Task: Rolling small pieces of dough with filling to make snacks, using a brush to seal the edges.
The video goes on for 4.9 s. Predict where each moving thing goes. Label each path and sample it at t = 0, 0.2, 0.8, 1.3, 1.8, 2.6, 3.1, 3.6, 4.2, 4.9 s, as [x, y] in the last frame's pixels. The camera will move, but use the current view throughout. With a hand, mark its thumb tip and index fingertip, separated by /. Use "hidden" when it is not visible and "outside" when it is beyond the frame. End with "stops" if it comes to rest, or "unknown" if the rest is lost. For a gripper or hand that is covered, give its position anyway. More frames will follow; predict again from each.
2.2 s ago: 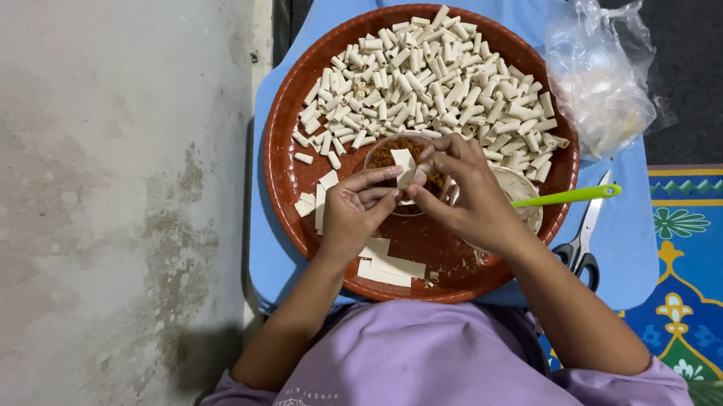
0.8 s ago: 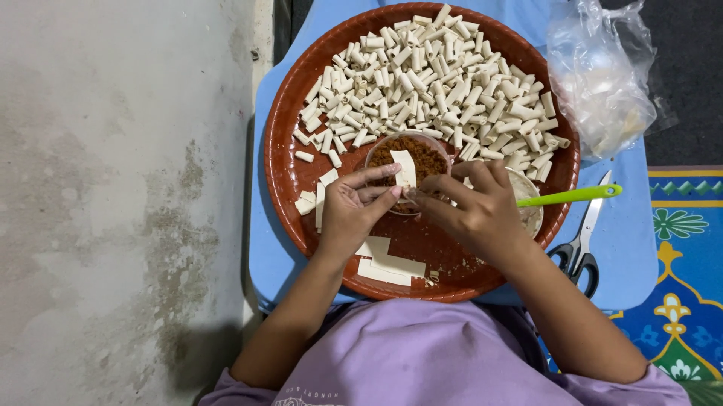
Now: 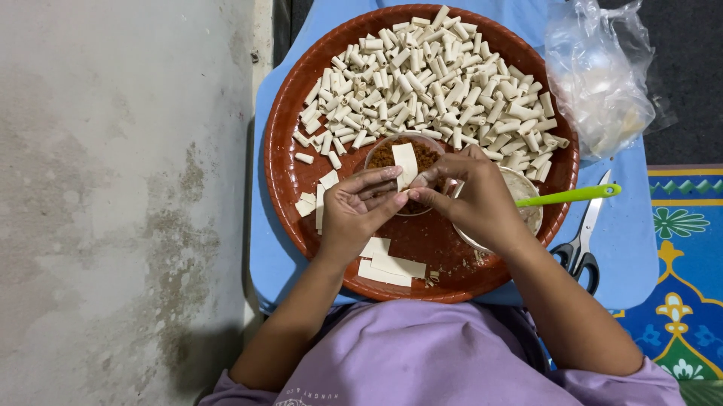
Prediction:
left hand: [408, 199]/[399, 175] [404, 194]/[397, 174] [398, 187]/[389, 168] [398, 189]/[389, 171] [407, 200]/[397, 177] [406, 193]/[401, 181] [398, 186]/[391, 176] [395, 188]/[393, 171] [408, 195]/[403, 181] [390, 185]/[375, 154]
right hand: [414, 195]/[421, 190] [412, 194]/[422, 188] [431, 183]/[427, 173] [418, 191]/[415, 190] [418, 187]/[417, 186] [412, 197]/[418, 187] [418, 190]/[418, 188] [415, 187]/[415, 190] [419, 193]/[450, 149] [408, 196]/[415, 174]

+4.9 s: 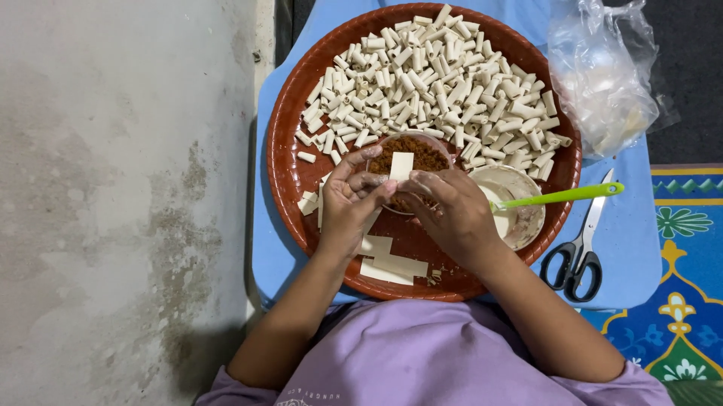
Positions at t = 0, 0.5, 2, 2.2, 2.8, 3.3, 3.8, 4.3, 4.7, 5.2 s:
small white dough strip: [401, 168] [406, 169] [408, 181] [409, 180] [409, 180] [413, 184] [455, 206] [465, 201] stops
green silicone brush: [554, 197] [554, 197] [554, 197] [554, 197] [546, 194] [570, 192] [589, 222] stops
left hand: [391, 184]/[376, 153] [395, 193]/[365, 150] [398, 191]/[349, 151] [398, 189]/[350, 149] [399, 187]/[352, 146] [404, 191]/[362, 146] [443, 210]/[413, 153] [451, 213]/[417, 156] stops
right hand: [409, 195]/[415, 173] [413, 187]/[433, 163] [505, 173]/[575, 136] [607, 184]/[694, 167] [545, 198]/[545, 200] [589, 188]/[608, 191] [674, 221]/[671, 223] [674, 215]/[672, 218] [669, 218]/[658, 223] [675, 225]/[666, 226]

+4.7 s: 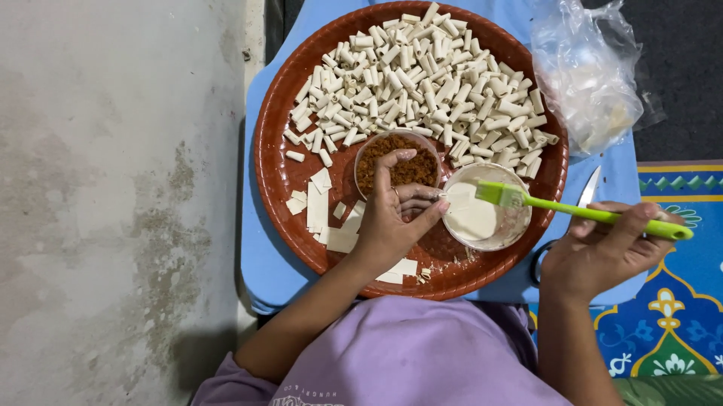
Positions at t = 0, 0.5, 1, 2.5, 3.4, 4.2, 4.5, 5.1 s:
small white dough strip: [456, 198] [455, 198] [458, 201] [428, 180] [388, 169] [395, 171] stops
green silicone brush: [576, 211] [579, 215] [585, 209] [535, 190] stops
left hand: [443, 211]/[409, 157] [444, 210]/[410, 154] [446, 213]/[411, 158] [424, 192]/[377, 152] [387, 180]/[347, 149] [385, 182]/[356, 150] [385, 182]/[358, 155] [392, 183]/[345, 151]
right hand: [656, 213]/[646, 218] [662, 220]/[653, 221] [656, 206]/[655, 213] [434, 193]/[437, 190] [415, 179]/[413, 177] [413, 180]/[409, 184] [408, 184]/[407, 184] [414, 183]/[419, 177]

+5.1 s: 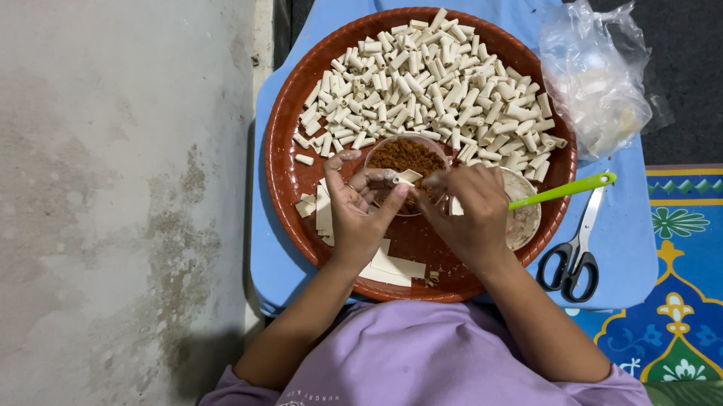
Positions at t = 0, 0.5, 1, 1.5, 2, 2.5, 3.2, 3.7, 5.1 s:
small white dough strip: [407, 177] [408, 182] [409, 183] [399, 184] [396, 186] [396, 189] [380, 140] hidden hidden
small white dough strip: [324, 210] [324, 210] [324, 210] [324, 210] [324, 210] [324, 210] hidden hidden [402, 168]
left hand: [402, 187]/[355, 154] [402, 189]/[350, 153] [404, 188]/[349, 151] [403, 192]/[350, 152] [402, 188]/[359, 149] [395, 188]/[355, 148] [376, 142]/[337, 112] [342, 253]/[347, 225] [391, 181]/[402, 167]
right hand: [423, 187]/[428, 180] [419, 192]/[436, 169] [422, 192]/[447, 170] [435, 200]/[435, 182] [433, 204]/[435, 190] [449, 200]/[461, 189] [465, 194]/[488, 177] [467, 197]/[474, 171] [432, 180]/[437, 174]

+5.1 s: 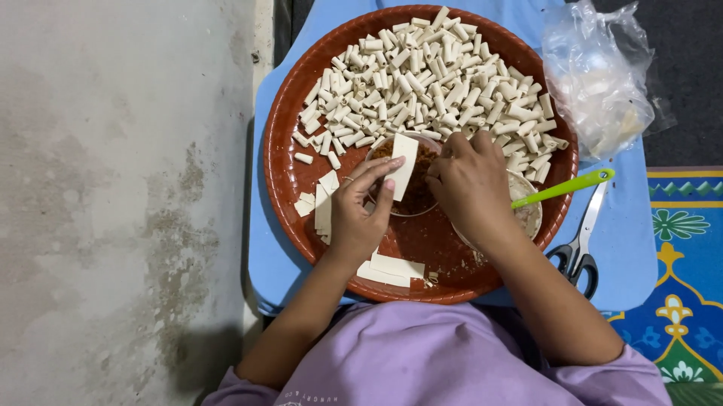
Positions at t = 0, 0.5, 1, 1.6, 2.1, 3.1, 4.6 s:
small white dough strip: [402, 167] [400, 170] [399, 171] [383, 165] [380, 165] [386, 167] [388, 165]
left hand: [392, 180]/[402, 167] [391, 187]/[402, 167] [398, 193]/[400, 162] [386, 184]/[380, 155] [386, 185]/[379, 157] stops
right hand: [433, 180]/[438, 174] [420, 192]/[420, 188] [418, 190]/[415, 186] [421, 183]/[420, 175] [413, 183]/[417, 182] [405, 186]/[400, 183] [405, 183]/[403, 185]

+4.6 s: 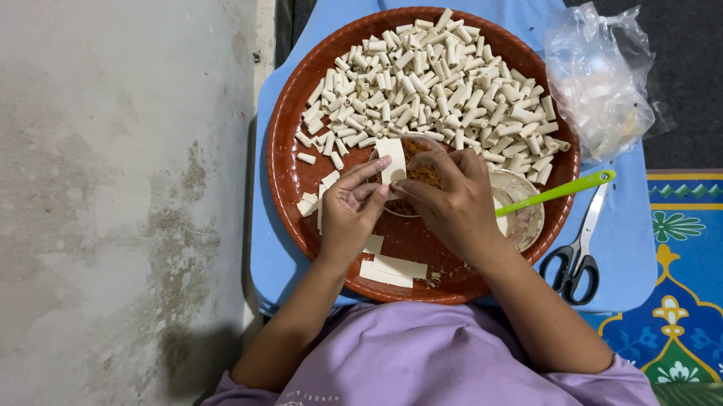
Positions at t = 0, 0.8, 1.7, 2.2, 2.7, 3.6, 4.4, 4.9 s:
right hand: [408, 185]/[406, 186] [414, 184]/[412, 186] [402, 194]/[408, 192] [409, 190]/[411, 189] [409, 199]/[416, 188] [407, 189]/[431, 158] [404, 194]/[411, 174] [402, 192]/[403, 179]

